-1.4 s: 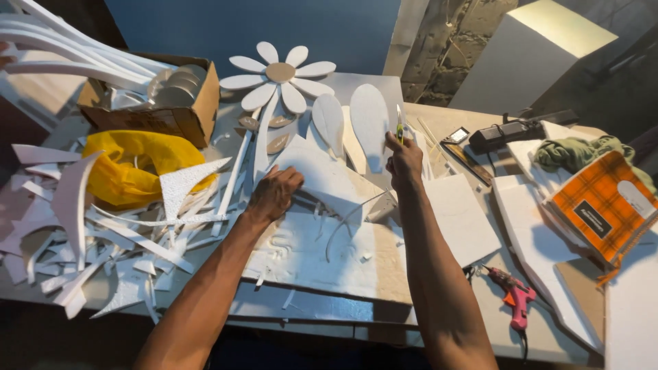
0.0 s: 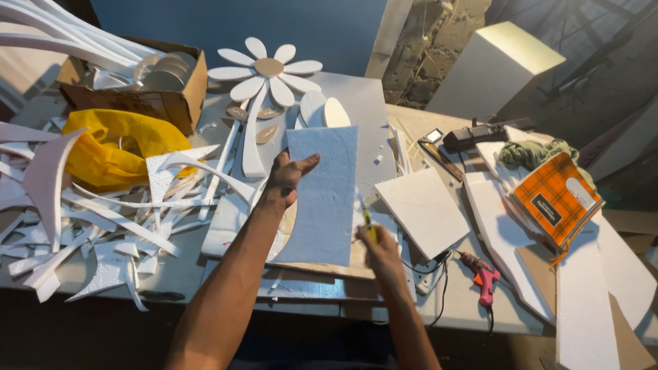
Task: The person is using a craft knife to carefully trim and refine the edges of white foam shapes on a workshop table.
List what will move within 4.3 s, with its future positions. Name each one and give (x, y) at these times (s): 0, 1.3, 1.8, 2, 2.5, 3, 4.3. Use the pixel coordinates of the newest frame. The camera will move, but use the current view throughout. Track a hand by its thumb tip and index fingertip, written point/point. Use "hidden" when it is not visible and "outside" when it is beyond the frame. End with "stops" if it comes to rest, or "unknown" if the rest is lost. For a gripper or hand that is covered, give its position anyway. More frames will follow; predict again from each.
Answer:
yellow-green craft knife: (368, 223) (348, 172) (351, 174) (350, 177) (346, 178) (348, 182) (355, 199)
white foam sheet with a curved side: (321, 195) (324, 234) stops
left hand: (319, 158)/(301, 148) (333, 200)/(321, 192) (323, 203)/(313, 196) (324, 201)/(315, 196) (334, 197)/(321, 182) (322, 203)/(308, 187) (315, 204)/(306, 197)
right hand: (356, 229)/(359, 233) (361, 178)/(354, 177) (363, 181)/(358, 180) (361, 183)/(357, 184) (355, 185)/(356, 191) (356, 190)/(354, 194) (361, 210)/(357, 217)

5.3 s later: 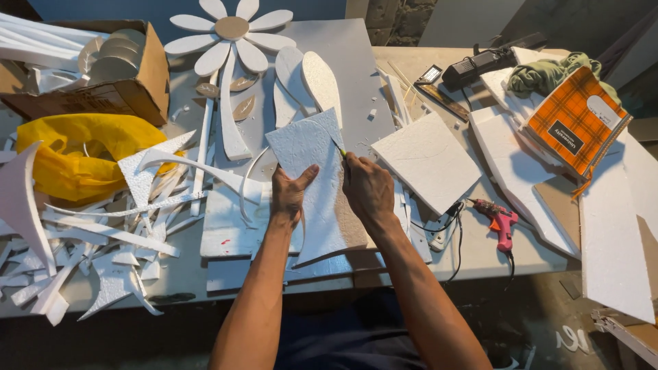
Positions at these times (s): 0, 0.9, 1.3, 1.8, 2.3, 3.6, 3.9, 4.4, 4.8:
yellow-green craft knife: (342, 153) (343, 170) (341, 176) (339, 163) (338, 158) (337, 177) (337, 186) (336, 198) (340, 206)
white foam sheet with a curved side: (319, 185) (314, 184) (311, 182) (306, 166) (297, 144) (306, 151) stops
left hand: (328, 165)/(301, 142) (318, 162)/(294, 144) (315, 162)/(290, 144) (317, 161)/(293, 143) (310, 176)/(298, 167) (312, 173)/(303, 169) (318, 170)/(309, 167) (310, 166)/(303, 164) (313, 166)/(304, 164)
right hand: (344, 163)/(344, 163) (345, 183)/(344, 185) (342, 189)/(342, 195) (339, 176)/(338, 175) (338, 172)/(339, 174) (341, 190)/(339, 190) (340, 197)/(340, 198) (339, 212)/(339, 203) (342, 219)/(342, 211)

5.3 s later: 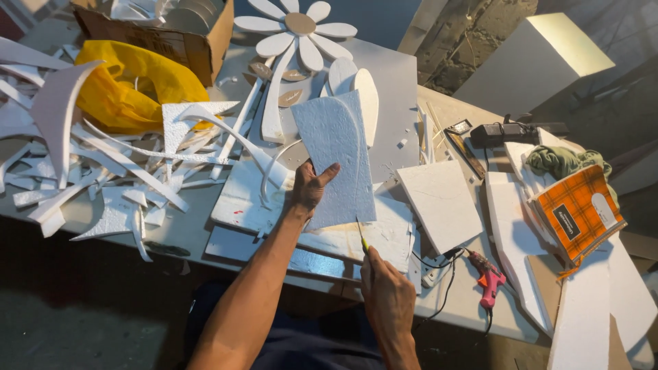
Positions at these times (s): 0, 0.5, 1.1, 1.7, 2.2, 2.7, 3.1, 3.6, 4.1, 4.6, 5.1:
yellow-green craft knife: (364, 242) (369, 245) (413, 170) (381, 167) (378, 165) (377, 168) (376, 169) (375, 168) (377, 179) (375, 188) (375, 197)
white foam sheet with a curved side: (337, 157) (326, 156) (355, 196) (338, 217) (338, 215) stops
left hand: (338, 164)/(309, 175) (333, 160)/(306, 171) (372, 207)/(367, 194) (361, 185)/(354, 162) (361, 185)/(353, 162) (361, 188)/(346, 159) (360, 185)/(350, 159) (359, 184)/(348, 157) (355, 181)/(348, 159) stops
right hand: (365, 264)/(369, 245) (370, 262)/(371, 250) (394, 170)/(403, 167) (385, 178)/(381, 169) (385, 174)/(380, 173) (385, 176)/(379, 174) (383, 178)/(377, 178) (384, 178)/(379, 178) (382, 186)/(376, 185) (380, 199)/(376, 196) (378, 206)/(376, 203)

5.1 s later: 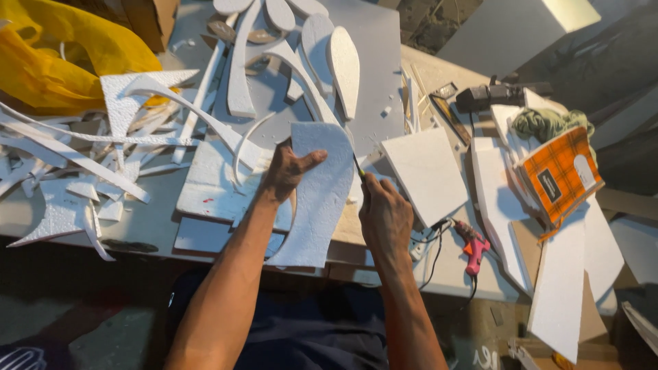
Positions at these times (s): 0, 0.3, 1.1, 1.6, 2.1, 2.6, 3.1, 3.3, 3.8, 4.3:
yellow-green craft knife: (361, 174) (359, 182) (354, 200) (352, 198) (353, 202) (351, 200) (348, 215) (348, 209) (344, 228) (342, 234)
left hand: (338, 156)/(329, 135) (335, 156)/(325, 131) (329, 157)/(315, 130) (329, 153)/(316, 128) (328, 153)/(315, 128) (331, 154)/(317, 127) (326, 150)/(323, 140) (327, 149)/(323, 145) (325, 148)/(308, 156) (325, 147)/(322, 135)
right hand: (364, 185)/(362, 181) (365, 192)/(360, 187) (357, 213)/(353, 208) (352, 211)/(351, 204) (353, 217)/(354, 206) (352, 214)/(352, 205) (349, 238)/(353, 217) (346, 230)/(353, 211) (340, 252)/(350, 227) (342, 259)/(348, 235)

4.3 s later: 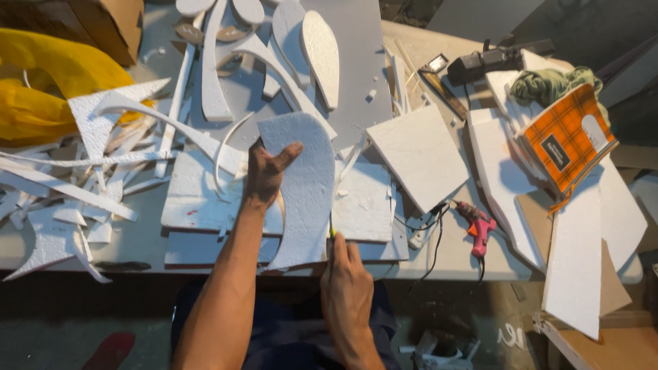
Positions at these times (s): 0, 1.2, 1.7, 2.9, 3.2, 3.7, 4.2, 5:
yellow-green craft knife: (332, 231) (452, 175) (408, 256) (326, 152) (329, 154) (369, 160) (368, 161) (349, 131)
white foam sheet with a curved side: (302, 189) (322, 169) (344, 194) (307, 221) stops
left hand: (301, 144)/(298, 132) (367, 180)/(385, 151) (318, 146)/(311, 136) (329, 162)/(321, 166) stops
right hand: (334, 258)/(339, 231) (421, 174)/(427, 184) (380, 243)/(390, 258) (345, 161)/(335, 158) (354, 163)/(336, 156) (390, 170)/(377, 160) (385, 170)/(380, 174) (339, 152)/(348, 148)

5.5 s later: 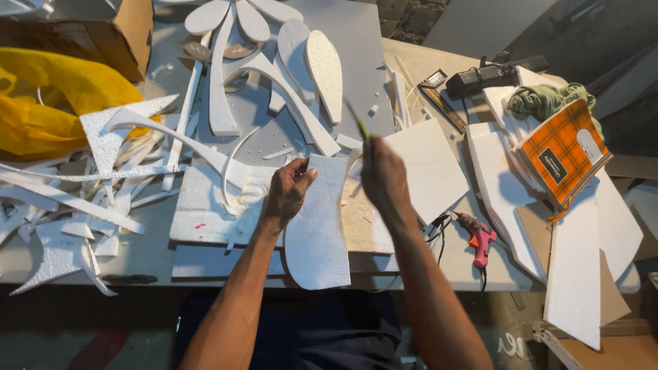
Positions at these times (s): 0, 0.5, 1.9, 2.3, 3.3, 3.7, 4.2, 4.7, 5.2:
yellow-green craft knife: (362, 129) (327, 166) (322, 180) (327, 190) (325, 169) (327, 180) (334, 196) (338, 211) (337, 218)
white foam sheet with a curved side: (317, 223) (316, 224) (313, 224) (313, 223) (318, 179) (312, 179) (312, 178) (311, 174) (310, 171)
left hand: (317, 170)/(320, 167) (318, 168)/(318, 174) (312, 168)/(313, 169) (312, 168)/(312, 169) (312, 164)/(302, 182) (312, 163)/(301, 183) (313, 161)/(300, 183) (302, 163)/(298, 158) (298, 157)/(297, 164)
right hand: (363, 144)/(362, 147) (328, 183)/(327, 176) (328, 197)/(324, 187) (333, 207)/(329, 195) (333, 186)/(329, 174) (335, 196)/(333, 184) (339, 211)/(337, 199) (340, 233)/(340, 217) (333, 243)/(340, 222)

